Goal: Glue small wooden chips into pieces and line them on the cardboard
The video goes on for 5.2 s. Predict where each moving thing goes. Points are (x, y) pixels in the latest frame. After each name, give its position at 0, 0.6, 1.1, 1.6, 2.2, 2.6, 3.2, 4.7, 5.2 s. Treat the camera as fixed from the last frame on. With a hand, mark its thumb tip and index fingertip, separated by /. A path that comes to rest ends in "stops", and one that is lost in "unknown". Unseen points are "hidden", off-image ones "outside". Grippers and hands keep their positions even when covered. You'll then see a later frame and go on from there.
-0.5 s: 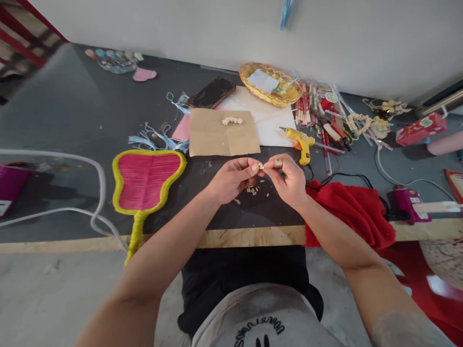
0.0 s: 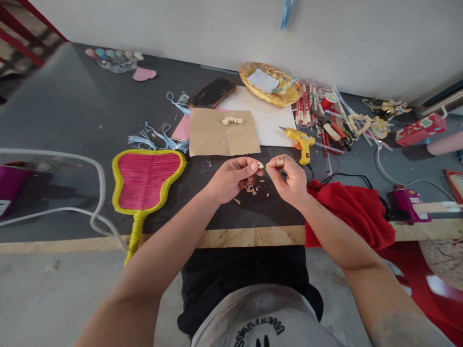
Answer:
small cluster of wooden chips: (260, 165) (262, 168) (263, 177) stops
left hand: (260, 166)/(259, 168) (261, 167)/(259, 171) (263, 175)/(259, 180) (265, 179)/(261, 180) stops
right hand: (269, 167)/(268, 169) (269, 171)/(269, 173) (262, 183)/(258, 172) (261, 184)/(261, 176) stops

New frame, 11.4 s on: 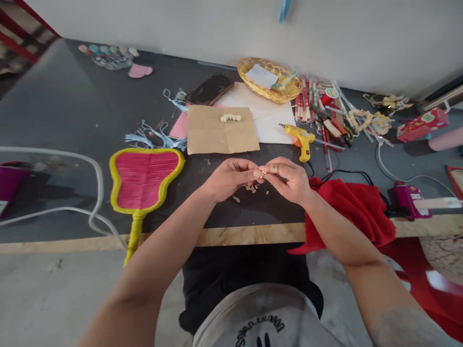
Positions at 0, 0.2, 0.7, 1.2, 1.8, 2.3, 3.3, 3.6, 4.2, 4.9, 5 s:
small cluster of wooden chips: (263, 173) (262, 172) (263, 169) (262, 169) (261, 167) (263, 170) (263, 169) (263, 168) (260, 164) (254, 161) (254, 161)
left hand: (263, 174)/(261, 176) (263, 172)/(261, 175) (262, 169)/(262, 173) (262, 168)/(261, 172) (262, 167)/(260, 172) (263, 170)/(261, 172) (263, 170)/(262, 171) (263, 169)/(262, 172) (259, 164)/(259, 168) (252, 163)/(253, 163) (252, 162)/(252, 164)
right hand: (266, 175)/(258, 171) (266, 174)/(258, 168) (266, 172)/(260, 163) (267, 172)/(264, 173) (262, 179)/(263, 171) (263, 175)/(264, 172) (264, 174)/(263, 168) (264, 176)/(262, 165) (300, 144)/(301, 140) (301, 149)/(305, 154) (302, 150)/(306, 156)

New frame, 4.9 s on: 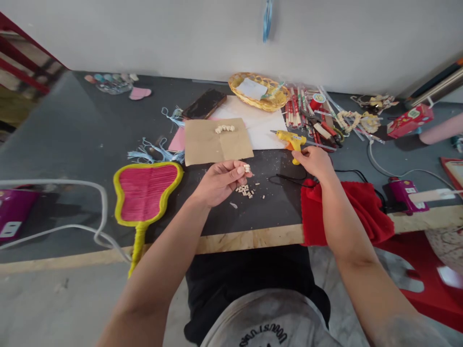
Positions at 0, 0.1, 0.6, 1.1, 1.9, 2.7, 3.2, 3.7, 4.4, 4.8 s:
small cluster of wooden chips: (247, 168) (246, 168) (239, 164) (236, 162) (237, 164) (238, 165) (237, 164) (235, 161) (249, 173) (257, 182)
yellow hot glue gun: (293, 141) (293, 142) (291, 137) (282, 160) (281, 160) (282, 159) (282, 159) (286, 152) (287, 146) (285, 146)
left hand: (245, 170)/(246, 170) (244, 170)/(245, 171) (238, 165)/(240, 167) (235, 164)/(235, 163) (238, 166)/(238, 164) (238, 168)/(238, 164) (236, 167)/(237, 164) (235, 164)/(235, 163) (248, 174)/(248, 174) (258, 184)/(257, 185)
right hand: (294, 153)/(299, 157) (295, 154)/(299, 159) (291, 156)/(292, 141) (286, 173)/(277, 172) (285, 172)/(277, 173) (284, 172)/(281, 181) (285, 173)/(280, 179) (293, 163)/(282, 160) (298, 144)/(300, 144) (262, 185)/(256, 181)

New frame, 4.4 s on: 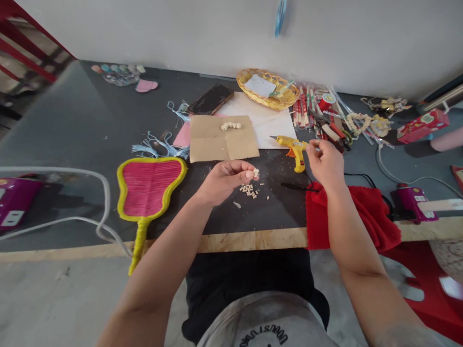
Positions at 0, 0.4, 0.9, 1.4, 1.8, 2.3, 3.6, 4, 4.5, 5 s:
small cluster of wooden chips: (255, 173) (263, 183) (262, 186) (262, 184) (262, 182) (263, 181) stops
left hand: (255, 174)/(254, 174) (264, 185)/(263, 186) (266, 188)/(263, 190) (265, 184)/(262, 187) (265, 183)/(262, 187) (264, 183)/(263, 187) (265, 182)/(263, 180) stops
right hand: (305, 145)/(307, 145) (268, 186)/(262, 182) (266, 187)/(263, 186) (266, 187)/(262, 183) (264, 189)/(261, 182) (262, 190)/(263, 183) (265, 182)/(262, 174) stops

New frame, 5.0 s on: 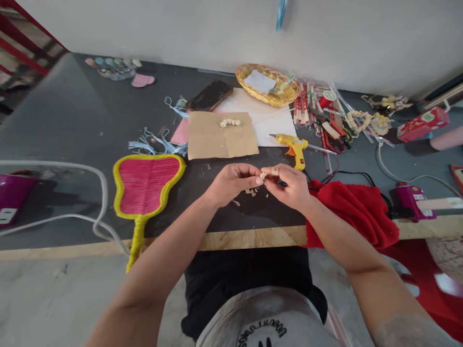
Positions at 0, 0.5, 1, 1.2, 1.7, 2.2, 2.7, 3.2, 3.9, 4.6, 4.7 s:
small cluster of wooden chips: (263, 175) (262, 176) (263, 176) (263, 178) (262, 180) (262, 176) (252, 163) (249, 160) (237, 150) stops
yellow hot glue gun: (294, 145) (294, 145) (294, 145) (294, 145) (294, 145) (294, 145) (294, 145) (297, 143) (279, 154) stops
left hand: (264, 182)/(262, 179) (262, 176)/(261, 179) (262, 176)/(262, 176) (262, 177)/(262, 177) (263, 180)/(262, 181) (263, 178)/(262, 175) (251, 163)/(251, 167) (247, 160)/(246, 163) (238, 151)/(236, 156) stops
right hand: (265, 180)/(261, 174) (265, 180)/(259, 173) (266, 180)/(260, 170) (265, 180)/(261, 176) (263, 182)/(259, 179) (265, 179)/(259, 174) (299, 148)/(305, 147) (299, 157)/(300, 156) (287, 169)/(280, 175) (284, 170)/(283, 181) (284, 171)/(284, 182)

